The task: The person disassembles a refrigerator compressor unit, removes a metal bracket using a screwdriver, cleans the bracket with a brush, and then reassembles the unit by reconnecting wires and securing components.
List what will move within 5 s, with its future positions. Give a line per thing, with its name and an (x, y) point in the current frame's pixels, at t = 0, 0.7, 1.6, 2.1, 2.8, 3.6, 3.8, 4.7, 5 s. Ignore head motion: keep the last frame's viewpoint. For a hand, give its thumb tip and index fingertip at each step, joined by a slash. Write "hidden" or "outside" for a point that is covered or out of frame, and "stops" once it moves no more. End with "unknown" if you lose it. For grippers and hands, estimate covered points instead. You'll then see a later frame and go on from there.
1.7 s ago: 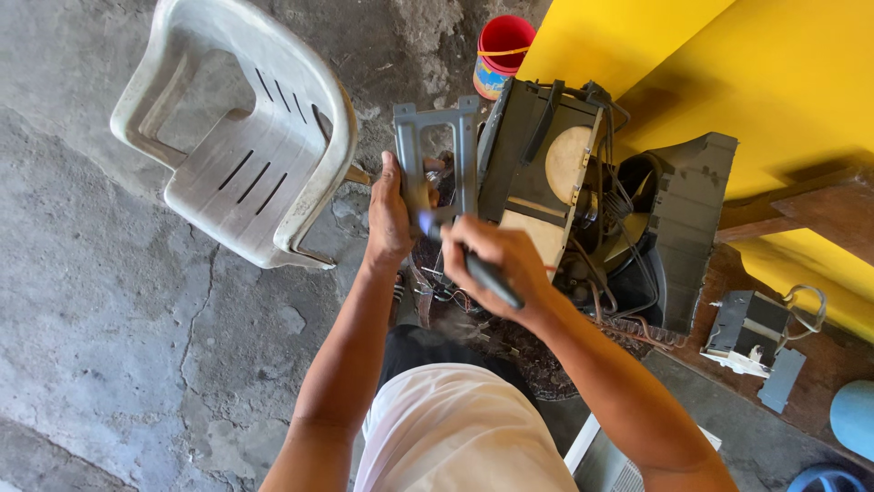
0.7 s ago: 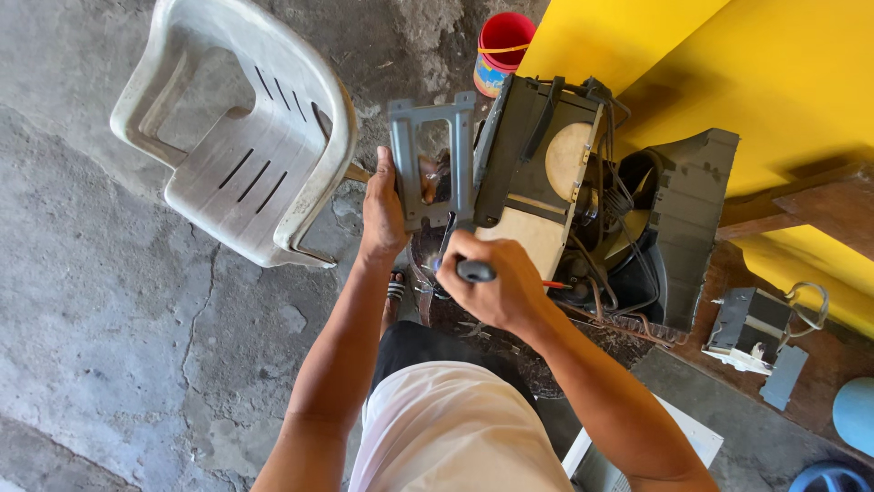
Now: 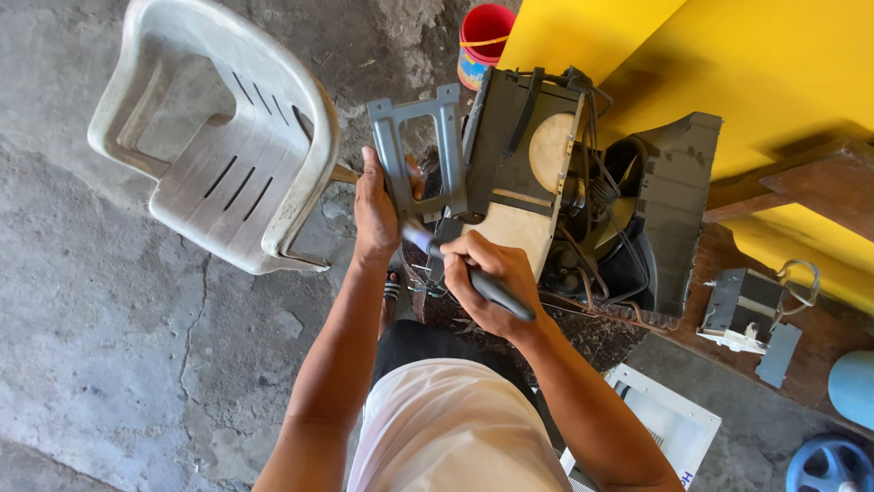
grey metal bracket: (419, 154) (403, 144) (438, 178) (447, 181) (485, 193) (606, 222) (702, 292) (750, 360) (738, 315)
black-handled paint brush: (464, 269) (504, 246) (510, 195) (523, 198) (565, 222) (757, 369) outside (811, 413) (761, 359)
red screwdriver: hidden hidden hidden hidden hidden hidden hidden (792, 422) (745, 367)
left hand: (360, 150)/(412, 169) (336, 153)/(385, 157) (371, 169)/(423, 187) (380, 174)/(431, 190) (426, 186)/(455, 194) (487, 165)/(522, 202) (540, 209)/(563, 252) (576, 349)/(586, 351) (560, 354)/(569, 358)
right hand: (451, 257)/(454, 257) (478, 236)/(471, 238) (492, 192)/(495, 190) (504, 169)/(506, 175) (543, 207)/(527, 208) (637, 292)/(618, 297) (648, 328)/(634, 322) (685, 372)/(682, 373) (692, 331)/(688, 332)

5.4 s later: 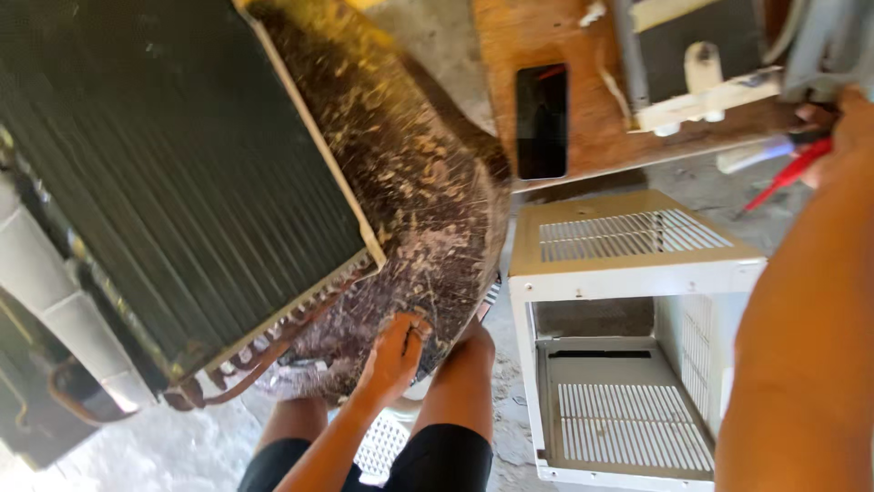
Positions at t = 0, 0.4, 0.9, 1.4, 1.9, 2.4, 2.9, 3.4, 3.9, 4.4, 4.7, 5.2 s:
grey metal bracket: (833, 48) outside stops
black-handled paint brush: (799, 141) (706, 245) (540, 432) (463, 429) (435, 433) (348, 332) (333, 308) (310, 311) stops
red screwdriver: (789, 174) (686, 277) (514, 449) (451, 452) (430, 455) (375, 371) (362, 333) (364, 303) stops
opened air conditioner unit with compressor: (123, 246) (123, 246) (123, 246) (123, 246) (123, 246) (123, 246) (123, 246) (123, 246) (228, 127) (241, 64) (221, 52) (205, 23)
left hand: (411, 328)/(421, 323) (409, 308)/(411, 299) (424, 326)/(431, 310) (424, 333)/(438, 313) (418, 365)/(431, 345) (342, 345)/(342, 329) (280, 373)/(284, 341) outside outside (11, 345)/(13, 308) (16, 343)/(24, 301) (5, 336)/(13, 306)

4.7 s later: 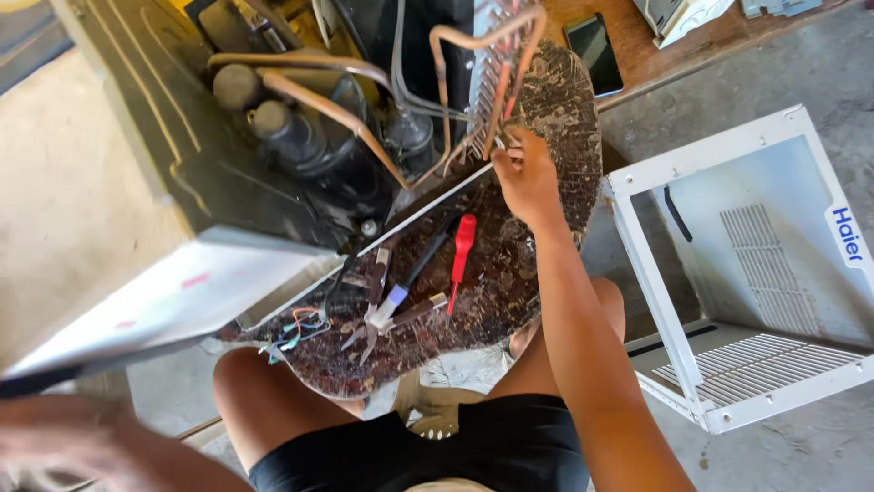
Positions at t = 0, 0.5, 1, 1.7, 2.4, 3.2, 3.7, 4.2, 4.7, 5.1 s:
opened air conditioner unit with compressor: (246, 116) (229, 94) (199, 85) outside outside (258, 108) (249, 109) (259, 133) (203, 199) (203, 199)
black-sleeved bundle of coloured wires: (311, 317) (311, 317) (311, 317) (311, 317) (311, 317) (311, 317) (311, 317) (311, 317) (311, 317) (374, 289)
left hand: outside/(2, 327) outside outside outside outside outside/(12, 301) outside (14, 369)/outside (297, 327)/(272, 315) (391, 306)/(379, 296)
right hand: (500, 152)/(510, 131) (506, 133)/(506, 122) (534, 103)/(531, 95) outside outside (514, 173)/(514, 156) (521, 183)/(520, 177) (449, 212)/(439, 193) (386, 248)/(402, 253) (375, 255)/(394, 252)

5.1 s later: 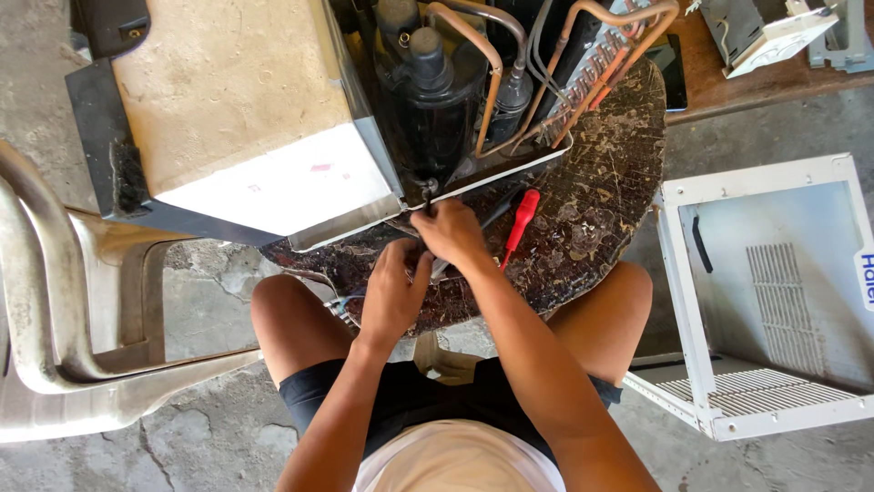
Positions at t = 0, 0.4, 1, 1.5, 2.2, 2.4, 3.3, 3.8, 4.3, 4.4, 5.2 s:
black-sleeved bundle of coloured wires: (407, 243) (422, 234) (406, 238) (415, 238) (414, 241) (448, 230) (525, 158) (471, 75) (458, 95) (474, 116) (485, 63)
left hand: (425, 258)/(415, 247) (430, 245)/(427, 237) (407, 249)/(419, 252) (414, 254)/(429, 249) (425, 268)/(434, 255) (463, 224)/(477, 234) (512, 190)/(494, 133) (460, 84)/(461, 67) (440, 145)/(418, 96) (448, 185)/(416, 141) (488, 108)/(450, 57)
right hand: (414, 212)/(430, 217) (408, 184)/(422, 189) (413, 174)/(428, 192) (416, 167)/(429, 185) (411, 185)/(416, 196) (483, 211)/(459, 213) (553, 176)/(558, 174) (501, 79)/(511, 69) (513, 77)/(521, 80) (533, 86)/(539, 89) (527, 23)/(524, 25)

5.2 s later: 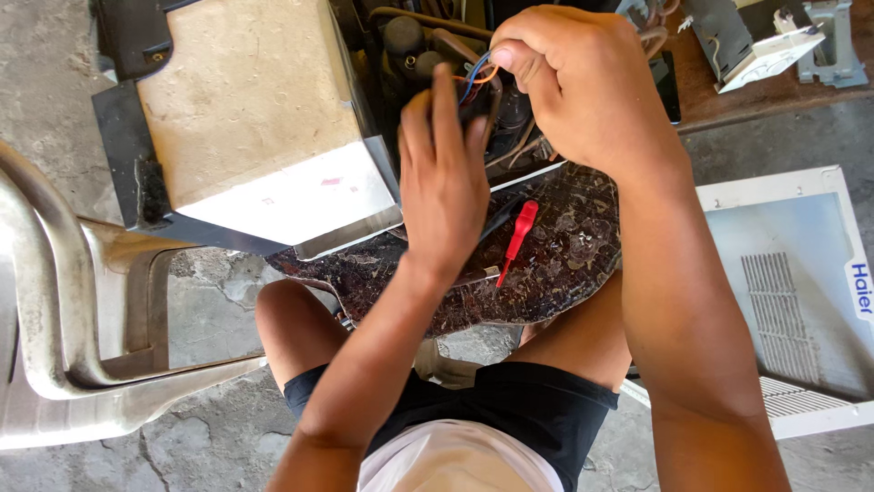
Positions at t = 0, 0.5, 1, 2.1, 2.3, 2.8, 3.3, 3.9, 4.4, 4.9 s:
black-sleeved bundle of coloured wires: (474, 82) (481, 130) (506, 244) (456, 44) (451, 35) (481, 62) (491, 79) (467, 99) (447, 95) (444, 85)
left hand: (476, 122)/(440, 76) (482, 147)/(463, 124) (494, 240)/(491, 208) (474, 70)/(451, 43) (456, 59)/(446, 3) (451, 55)/(465, 12) (445, 69)/(470, 25) (447, 79)/(477, 53) (443, 51)/(476, 41) (464, 37)/(467, 44)
right hand: (505, 45)/(503, 47) (517, 127)/(510, 125) (517, 231)/(511, 226) (510, 7)/outside (487, 20)/outside (510, 71)/(498, 49) (527, 76)/(496, 47) (447, 107)/(460, 104) (462, 116)/(476, 88) (508, 9)/outside

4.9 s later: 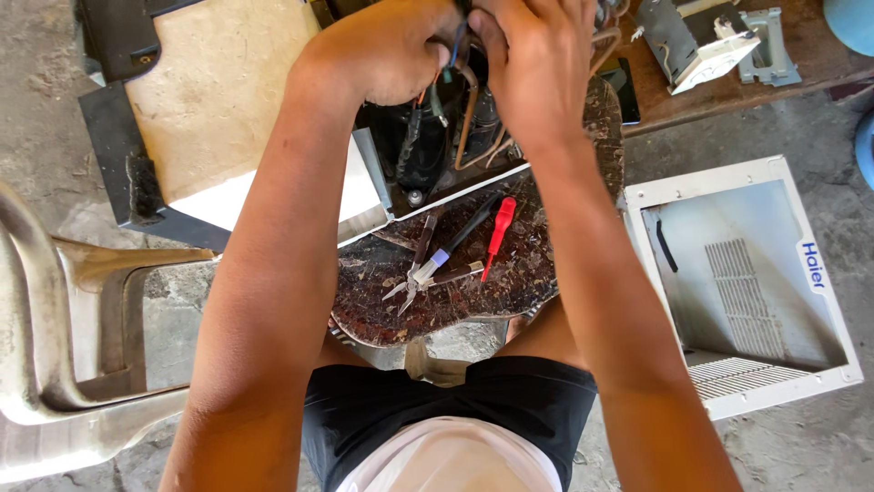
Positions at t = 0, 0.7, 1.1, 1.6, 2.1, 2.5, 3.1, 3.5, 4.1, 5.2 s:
black-handled paint brush: (457, 239) (457, 239) (457, 239) (457, 239) (457, 239) (457, 239) (457, 239) (457, 239) (481, 216) (467, 289)
black-sleeved bundle of coloured wires: (430, 89) (440, 107) (451, 106) (446, 116) (446, 113) (430, 108) (443, 96) stops
left hand: (441, 51)/(444, 57) (470, 61)/(467, 63) (470, 60)/(468, 60) (464, 63)/(464, 71) (466, 70)/(467, 73) (457, 46)/(447, 66) (427, 139)/(434, 118) (433, 290)/(422, 270) (439, 280)/(420, 253) (447, 268)/(466, 273)
right hand: (482, 23)/outside (485, 92)/(475, 80) (481, 98)/(466, 99) (501, 109)/(480, 103) (445, 123)/(442, 142) (466, 121)/(467, 141) (526, 182)/(536, 202) (497, 255)/(495, 245) (508, 242)/(504, 219) (530, 354)/(512, 323)

